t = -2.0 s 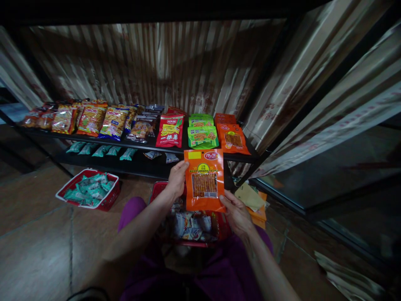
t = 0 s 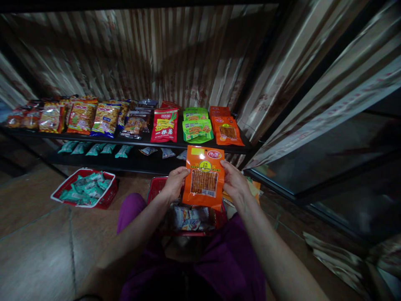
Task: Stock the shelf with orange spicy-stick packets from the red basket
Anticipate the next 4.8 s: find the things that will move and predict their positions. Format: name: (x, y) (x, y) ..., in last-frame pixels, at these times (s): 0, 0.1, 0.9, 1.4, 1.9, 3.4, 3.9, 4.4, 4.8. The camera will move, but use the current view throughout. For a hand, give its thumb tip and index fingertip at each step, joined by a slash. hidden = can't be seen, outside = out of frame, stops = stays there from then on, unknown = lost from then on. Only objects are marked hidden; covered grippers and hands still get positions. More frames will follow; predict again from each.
orange spicy-stick packet: (204, 178) (204, 179) (201, 176) (199, 169) (202, 168) (209, 170) (210, 176) stops
left hand: (192, 171)/(191, 172) (192, 171)/(191, 173) (189, 167)/(186, 167) (186, 162)/(184, 162) (188, 164)/(188, 160) (208, 194)/(204, 170) (211, 207)/(221, 190) (221, 210)/(221, 192) (201, 187)/(199, 175)
right hand: (219, 163)/(218, 161) (219, 163)/(218, 161) (215, 172)/(217, 167) (215, 183)/(214, 176) (217, 186)/(218, 178) (215, 179)/(217, 165) unknown

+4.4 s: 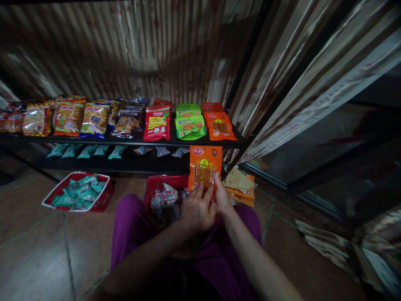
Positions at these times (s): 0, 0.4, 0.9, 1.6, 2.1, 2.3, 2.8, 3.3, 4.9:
orange spicy-stick packet: (205, 171) (206, 170) (204, 171) (199, 166) (200, 163) (200, 162) (201, 159) (202, 158) (222, 156)
left hand: (215, 205)/(215, 186) (195, 183)/(192, 171) (193, 174)/(191, 175) (189, 171)/(187, 171) (190, 167)/(188, 168) (190, 166)/(189, 167) (190, 162)/(190, 164) (191, 161)/(190, 165) (212, 167)/(209, 161)

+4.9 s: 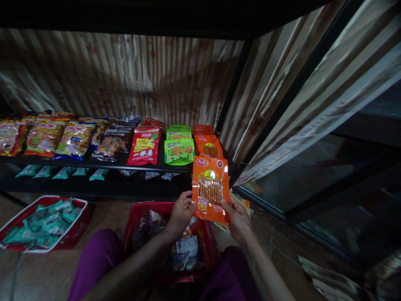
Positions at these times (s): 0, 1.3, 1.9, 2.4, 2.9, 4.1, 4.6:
orange spicy-stick packet: (211, 189) (213, 149) (212, 150) stops
left hand: (199, 203)/(196, 193) (208, 164)/(210, 157) (209, 165)/(208, 159) (213, 169)/(210, 158) stops

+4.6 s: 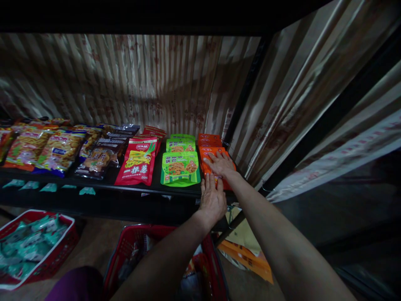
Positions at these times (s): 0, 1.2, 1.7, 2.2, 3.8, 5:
small white and orange snack packet: hidden hidden hidden hidden (161, 219) (153, 221)
left hand: (224, 194)/(219, 179) (172, 275)/(177, 270) unknown
right hand: (205, 159)/(210, 154) (195, 253)/(190, 246) (188, 282)/(185, 272) (178, 292)/(171, 285) (165, 230)/(170, 226) (165, 238)/(167, 235)

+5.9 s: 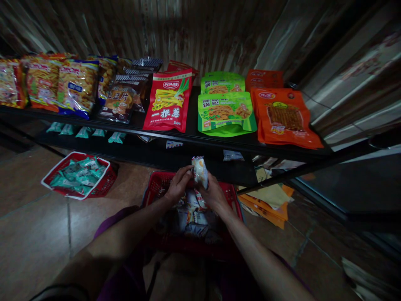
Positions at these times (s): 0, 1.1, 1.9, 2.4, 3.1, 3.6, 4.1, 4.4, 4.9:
small white and orange snack packet: (200, 173) (190, 173) (189, 176) (185, 177) (191, 175) (187, 171) (186, 173) (189, 173) (187, 169)
left hand: (190, 172)/(194, 168) (181, 162)/(181, 164) (182, 163)/(182, 164) (183, 166)/(180, 168) (190, 171)/(190, 174) (185, 167)/(185, 169) (183, 166)/(182, 167) (186, 169)/(188, 173) (186, 169)/(185, 170)
right hand: (197, 183)/(199, 170) (197, 182)/(197, 176) (194, 186)/(194, 178) (192, 189)/(190, 181) (196, 183)/(198, 178) (190, 188)/(195, 188) (190, 189)/(194, 189) (191, 187)/(195, 187) (199, 186)/(201, 180)

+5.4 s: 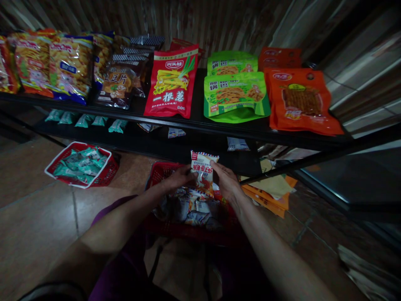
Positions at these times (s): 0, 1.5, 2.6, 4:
small white and orange snack packet: (203, 171) (208, 167) (202, 158) (212, 153)
left hand: (201, 174)/(202, 170) (201, 175)/(202, 165) (199, 170)/(198, 164) (207, 159)/(208, 160)
right hand: (210, 162)/(208, 165) (219, 157)/(221, 164) (204, 168)/(206, 165) (215, 167)/(219, 161)

